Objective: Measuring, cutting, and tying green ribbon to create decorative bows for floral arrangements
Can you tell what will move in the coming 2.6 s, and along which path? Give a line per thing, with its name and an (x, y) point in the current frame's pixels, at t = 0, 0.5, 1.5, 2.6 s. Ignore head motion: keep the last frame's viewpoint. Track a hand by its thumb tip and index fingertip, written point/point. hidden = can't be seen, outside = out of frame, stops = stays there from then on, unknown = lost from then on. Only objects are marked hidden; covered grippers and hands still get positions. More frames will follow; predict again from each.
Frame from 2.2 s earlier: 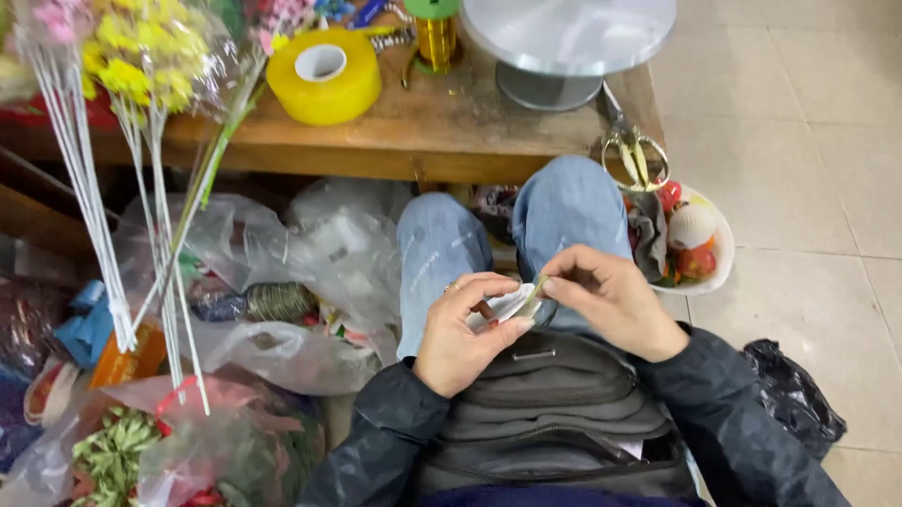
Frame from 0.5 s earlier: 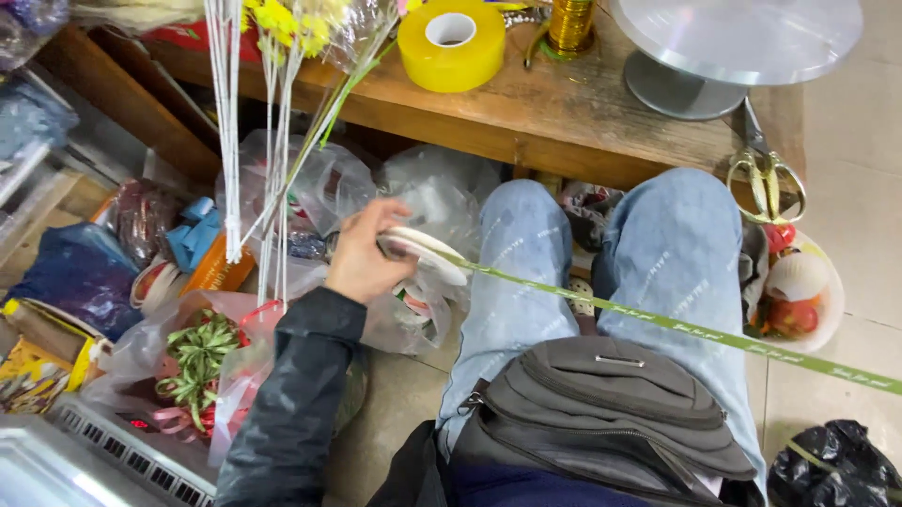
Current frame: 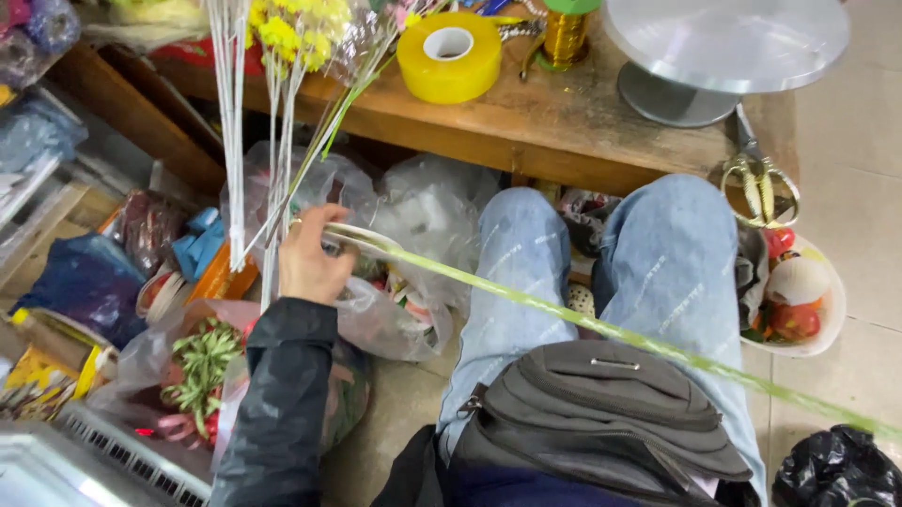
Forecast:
white ribbon spool: (355, 239) (282, 211) outside outside
green printed ribbon: (620, 334) (679, 381) (772, 394) (697, 330)
left hand: (348, 245)/(344, 214) (288, 217)/(256, 209) (752, 384)/(744, 403) (692, 216)/(699, 229)

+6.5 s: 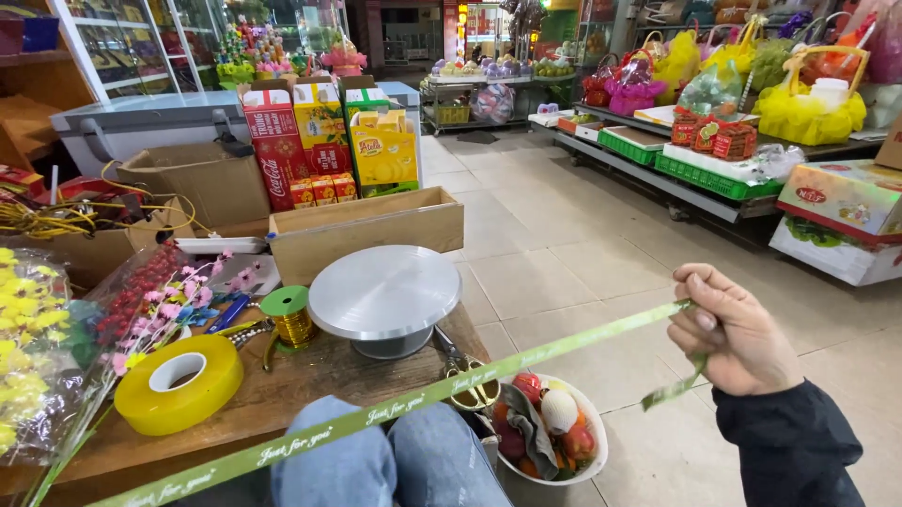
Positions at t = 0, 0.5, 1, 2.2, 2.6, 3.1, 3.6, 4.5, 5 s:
green printed ribbon: (465, 380) (433, 349) (510, 451) (455, 419) (460, 412) (454, 400) (446, 422) (442, 437) (448, 460)
right hand: (689, 283)/(679, 282) (720, 241)/(708, 238) (525, 400)/(508, 400) (479, 388)/(469, 391) (468, 368)/(456, 359) (461, 382)/(453, 363) (444, 384)/(445, 362) (448, 442)/(446, 456) (449, 468)/(443, 472)

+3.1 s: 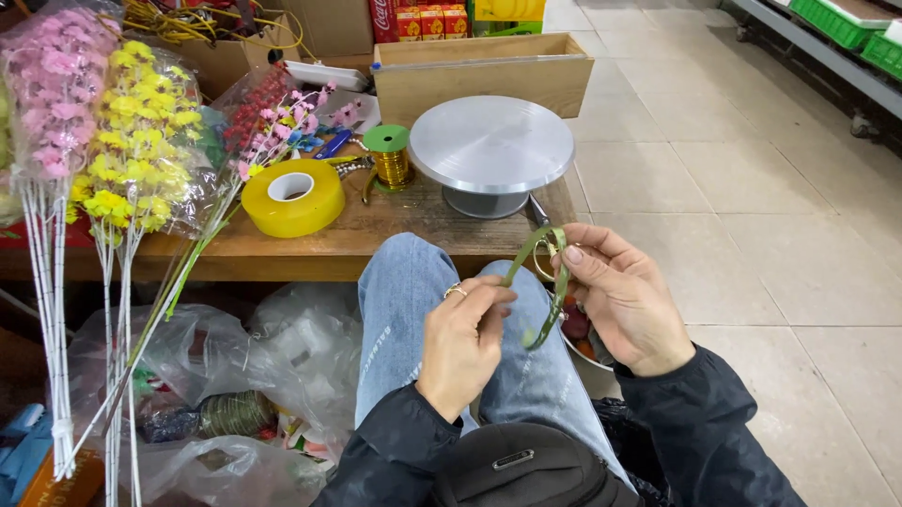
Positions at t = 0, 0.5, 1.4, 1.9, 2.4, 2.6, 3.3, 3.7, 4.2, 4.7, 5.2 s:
green printed ribbon: (555, 268) (541, 287) (529, 301) (531, 323) (526, 325) (526, 327) (616, 296) (695, 290) (680, 269) (592, 315) (537, 362)
left hand: (501, 299)/(515, 299) (536, 321)/(538, 311) (522, 323)/(510, 312) (528, 336)/(503, 321) (526, 335)/(497, 321) (525, 337)/(496, 322) (488, 391)/(494, 391) (406, 319)/(414, 286) (597, 388)/(590, 351) (467, 339)/(484, 338) (465, 331)/(466, 328)
right hand: (567, 251)/(560, 231) (550, 249)/(553, 227) (535, 307)/(529, 320) (531, 331)/(524, 333) (529, 330)/(518, 324) (527, 330)/(517, 325) (656, 254)/(653, 255) (732, 227)/(731, 226) (688, 224)/(686, 225) (624, 290)/(615, 288) (535, 346)/(541, 354)

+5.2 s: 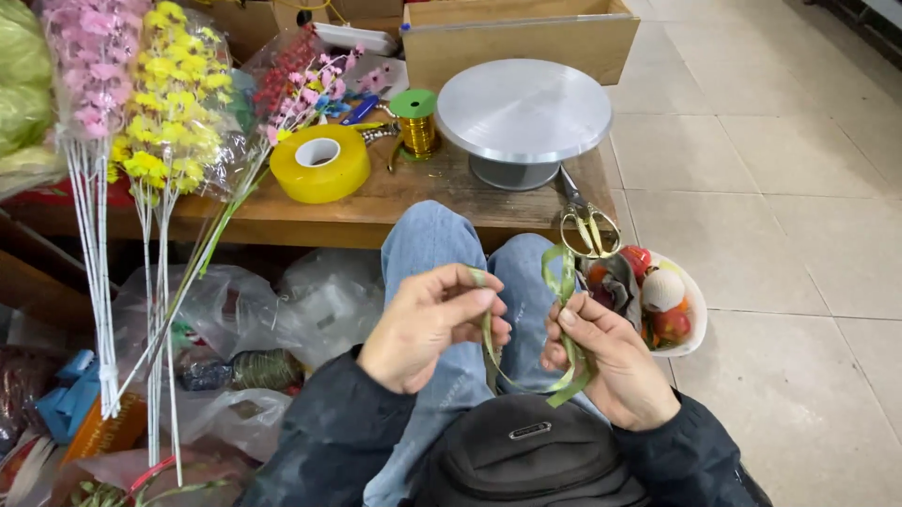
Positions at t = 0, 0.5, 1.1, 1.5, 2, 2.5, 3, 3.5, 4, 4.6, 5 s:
green printed ribbon: (564, 331) (542, 341) (535, 343) (537, 342) (545, 323) (619, 293) (547, 304) (535, 315) (537, 318) (544, 321) (648, 248)
left hand: (490, 295)/(491, 292) (507, 336)/(516, 309) (521, 354)/(528, 308) (524, 356)/(532, 308) (492, 347)/(512, 316) (509, 332)/(517, 317) (509, 323)/(517, 287) (517, 331)/(519, 287) (527, 333)/(527, 282) (524, 337)/(539, 286) (531, 365)/(545, 339)
right hand: (563, 315)/(569, 324) (542, 326)/(544, 330) (533, 332)/(518, 329) (533, 335)/(521, 330) (573, 314)/(557, 307) (671, 275)/(648, 271) (538, 307)/(529, 300) (523, 314)/(512, 306) (529, 317)/(516, 306) (520, 319)/(518, 300) (644, 233)/(645, 230)

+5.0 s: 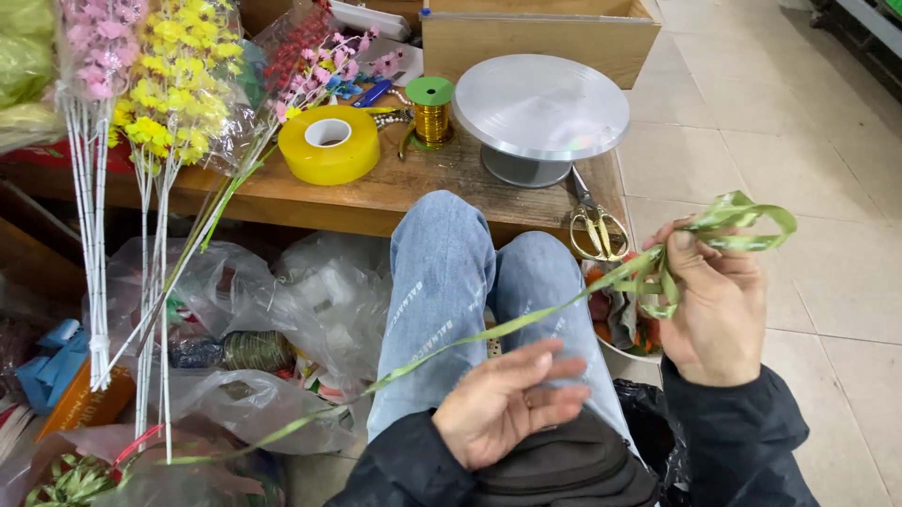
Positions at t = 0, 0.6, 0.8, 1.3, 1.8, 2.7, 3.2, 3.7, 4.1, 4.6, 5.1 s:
green printed ribbon: (676, 251) (652, 272) (655, 273) (663, 286) (658, 288) (561, 321) (536, 331) (537, 329) (539, 332) (581, 303) (631, 282)
left hand: (548, 359)/(559, 335) (489, 320)/(502, 295) (483, 321)/(497, 297) (475, 308)/(466, 323) (469, 299)/(475, 292) (503, 322)/(503, 302) (522, 350)/(522, 300) (529, 348)/(526, 295) (534, 351)/(532, 294) (496, 332)/(499, 292) (508, 314)/(512, 296)
right hand: (673, 235)/(675, 232) (650, 261)/(648, 256) (649, 265)/(649, 258) (659, 282)/(660, 270) (656, 286)/(656, 272) (548, 320)/(538, 316) (529, 324)/(514, 317) (529, 323)/(520, 319) (531, 326)/(519, 315) (626, 292)/(602, 297) (698, 258)/(665, 260)

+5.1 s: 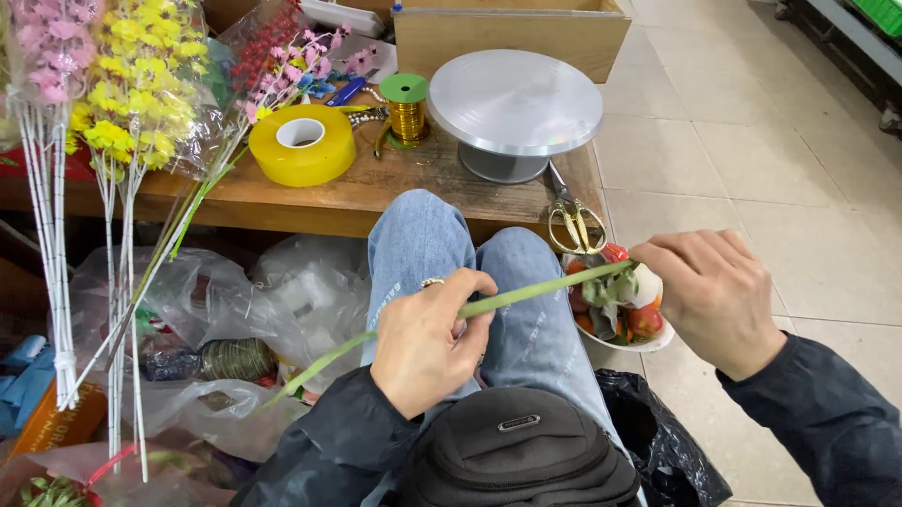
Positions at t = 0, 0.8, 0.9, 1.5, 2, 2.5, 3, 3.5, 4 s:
green printed ribbon: (606, 276) (606, 293) (591, 300) (530, 310) (530, 311) (553, 297) (778, 212) (709, 240) (695, 276)
left hand: (486, 314)/(489, 296) (454, 298)/(465, 303) (460, 303)/(480, 308) (498, 338)/(507, 289) (507, 338)/(511, 286) (499, 329)/(514, 270) (326, 331)/(365, 275) (511, 284)/(544, 301) (461, 259)/(476, 249)
right hand: (671, 250)/(640, 253) (591, 305)/(583, 292) (575, 306)/(568, 295) (516, 317)/(509, 310) (515, 316)/(501, 300) (526, 298)/(523, 284) (771, 196)/(789, 196) (692, 229)/(703, 217) (684, 275)/(691, 261)

